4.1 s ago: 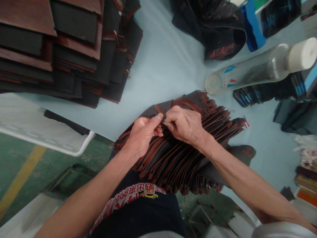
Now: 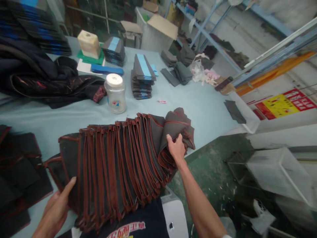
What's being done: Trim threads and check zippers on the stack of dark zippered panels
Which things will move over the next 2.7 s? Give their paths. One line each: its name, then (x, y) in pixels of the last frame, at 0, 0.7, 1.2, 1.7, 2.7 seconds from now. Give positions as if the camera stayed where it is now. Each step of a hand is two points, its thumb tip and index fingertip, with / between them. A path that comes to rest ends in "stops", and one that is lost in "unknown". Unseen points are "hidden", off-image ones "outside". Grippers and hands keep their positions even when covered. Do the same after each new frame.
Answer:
stack of dark zippered panels with red-brown trim: (121, 169) (121, 164) (138, 156) (138, 155) (139, 154)
right hand: (168, 134)/(172, 133) (181, 131)/(178, 135) (168, 122)/(169, 123) (169, 137)/(170, 130) (164, 146)/(161, 137)

